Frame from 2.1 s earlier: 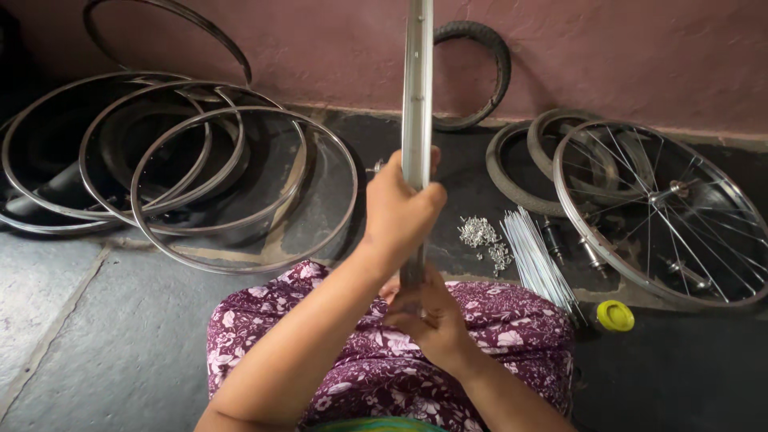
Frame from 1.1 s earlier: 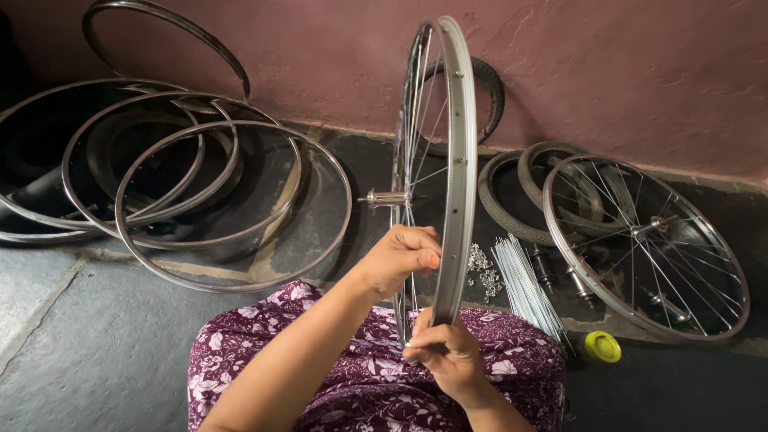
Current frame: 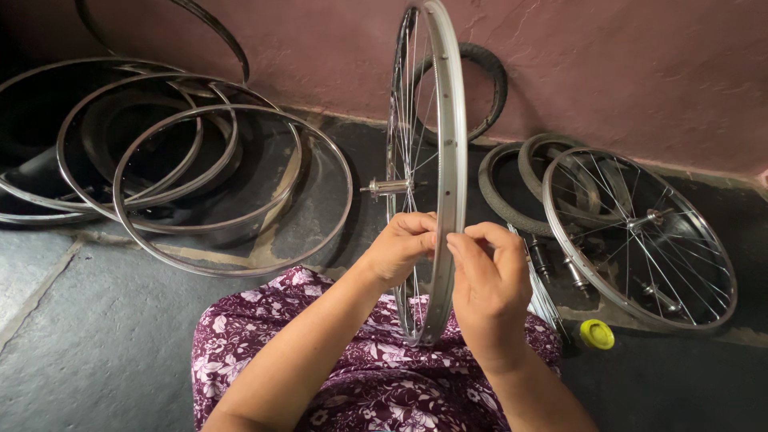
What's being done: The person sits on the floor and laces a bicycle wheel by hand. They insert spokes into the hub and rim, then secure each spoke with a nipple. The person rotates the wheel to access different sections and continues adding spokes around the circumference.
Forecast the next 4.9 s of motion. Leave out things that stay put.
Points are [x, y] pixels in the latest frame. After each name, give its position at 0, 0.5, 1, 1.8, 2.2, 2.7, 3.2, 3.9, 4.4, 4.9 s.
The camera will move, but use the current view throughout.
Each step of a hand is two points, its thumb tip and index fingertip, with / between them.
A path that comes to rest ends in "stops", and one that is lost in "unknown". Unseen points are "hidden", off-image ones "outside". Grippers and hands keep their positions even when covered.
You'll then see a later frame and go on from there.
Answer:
left hand: [438, 236]/[446, 236] [449, 244]/[458, 241] [456, 249]/[466, 246] [453, 252]/[463, 253] [456, 248]/[466, 248] [456, 249]/[467, 247] [456, 249]/[467, 250] [457, 248]/[466, 248] [457, 245]/[468, 243] [453, 246]/[465, 242]
right hand: [454, 243]/[453, 232] [458, 247]/[462, 242] [463, 247]/[466, 244] [465, 251]/[468, 246] [466, 253]/[469, 241] [464, 248]/[466, 242] [466, 248]/[470, 243] [465, 248]/[469, 243] [468, 249]/[468, 242] [460, 247]/[463, 242]

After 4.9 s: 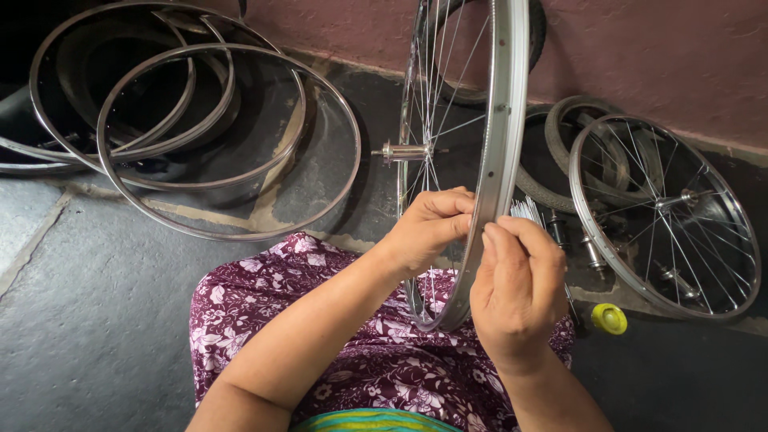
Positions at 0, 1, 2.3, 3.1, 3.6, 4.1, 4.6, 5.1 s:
left hand: [476, 221]/[489, 218] [480, 222]/[491, 218] [491, 222]/[506, 218] [484, 223]/[497, 218] [477, 231]/[491, 219] [477, 231]/[487, 232] [469, 223]/[487, 225] [476, 223]/[488, 232]
right hand: [488, 227]/[494, 223] [501, 231]/[500, 221] [506, 228]/[505, 221] [501, 266]/[514, 234] unknown

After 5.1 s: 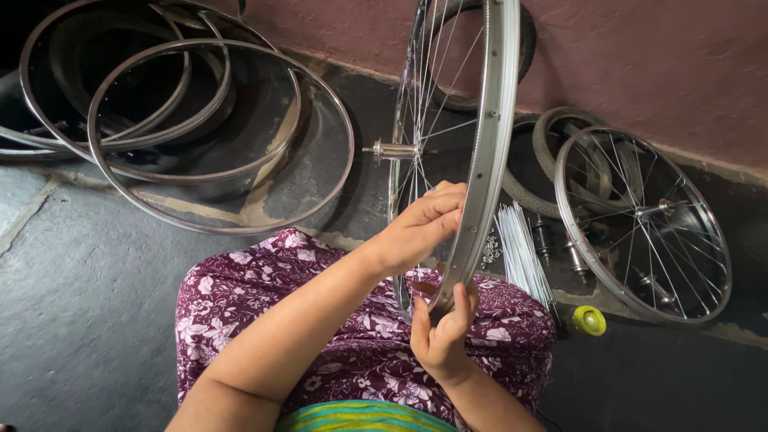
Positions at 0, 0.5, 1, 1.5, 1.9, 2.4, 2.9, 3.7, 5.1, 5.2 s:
silver spoked bicycle wheel: [450, 145] [447, 144] [446, 145] [447, 144] [447, 144] [448, 140] [399, 111] [419, 120] [408, 171] [407, 172]
left hand: [468, 220]/[479, 229] [463, 224]/[474, 225] [459, 228]/[468, 222] [459, 219]/[484, 211] [453, 229]/[461, 224] [456, 210]/[477, 198] [373, 110]/[366, 23] [393, 118]/[398, 37] [322, 210]/[306, 184] [323, 215]/[308, 190]
right hand: [421, 301]/[458, 287] [419, 299]/[454, 284] [416, 298]/[447, 279] [416, 298]/[446, 278] [416, 299]/[445, 280] [414, 295]/[441, 274] [341, 288]/[355, 243] [385, 226]/[372, 237] [511, 215]/[500, 225] [509, 218]/[499, 227]

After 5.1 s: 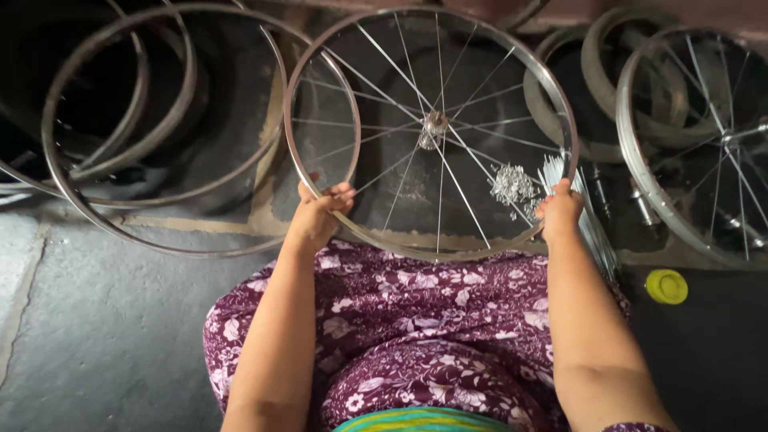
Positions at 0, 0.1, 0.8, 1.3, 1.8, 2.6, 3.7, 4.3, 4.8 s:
silver spoked bicycle wheel: [432, 133] [431, 134] [431, 135] [427, 119] [429, 133] [430, 128] [433, 111] [431, 134] [438, 131]
bare chrome wheel rim: [202, 130] [202, 130] [202, 130] [202, 130] [202, 130] [202, 130] [202, 130] [202, 130] [217, 134]
left hand: [339, 200]/[315, 170] [341, 205]/[318, 176] [326, 186]/[324, 195] [314, 181]/[315, 189] [325, 186]/[322, 195] [325, 184]/[322, 191] [318, 176]/[316, 181] [329, 183]/[326, 190] [182, 223]/[138, 247]

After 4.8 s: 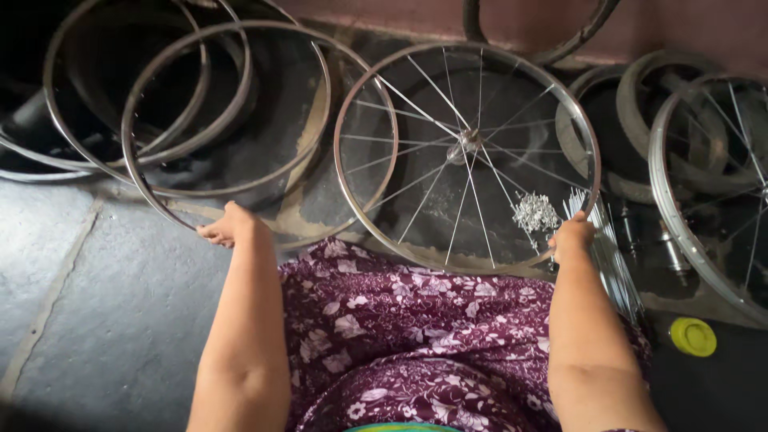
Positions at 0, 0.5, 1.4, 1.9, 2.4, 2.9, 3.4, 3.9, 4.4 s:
bare chrome wheel rim: [259, 134] [260, 137] [186, 116] [176, 89] [186, 88] [226, 98] [254, 105] [289, 112] [242, 110]
bare chrome wheel rim: [187, 86] [187, 86] [188, 90] [168, 95] [185, 87] stops
left hand: [217, 211]/[175, 228] [207, 209]/[219, 220] [164, 201]/[192, 199] [131, 175]/[140, 150] [167, 169]/[128, 193] [180, 183]/[149, 193] [202, 178]/[167, 192] [253, 182]/[272, 198] [204, 180]/[222, 189]

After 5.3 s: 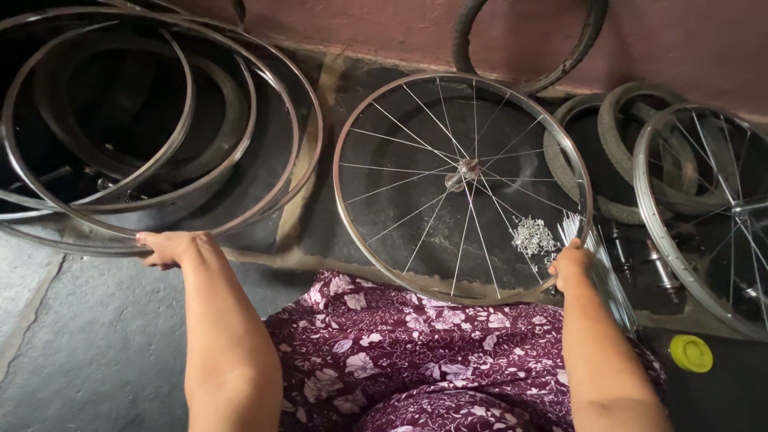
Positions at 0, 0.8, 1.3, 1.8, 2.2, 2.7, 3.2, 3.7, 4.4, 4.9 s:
silver spoked bicycle wheel: [463, 185] [463, 185] [463, 185] [463, 185] [464, 185] [462, 184] [465, 184] [543, 138] [519, 163] [555, 218]
bare chrome wheel rim: [142, 132] [153, 126] [157, 126] [161, 128] [158, 129] [165, 128] stops
left hand: [104, 233]/[117, 256] [146, 234]/[116, 243] [156, 233]/[114, 242] [149, 240]/[127, 240] [172, 222]/[109, 249] [326, 207]/[279, 200] [378, 240]/[373, 241] [422, 257]/[428, 257] [451, 316]/[466, 324] [440, 183]/[408, 112]
right hand: [576, 230]/[560, 246] [576, 232]/[562, 246] [576, 232]/[562, 246] [576, 232]/[562, 247] [576, 231]/[561, 246] [567, 226]/[557, 243] [574, 218]/[568, 236] [692, 193]/[703, 197] [556, 154]/[650, 86] [481, 244]/[616, 175]

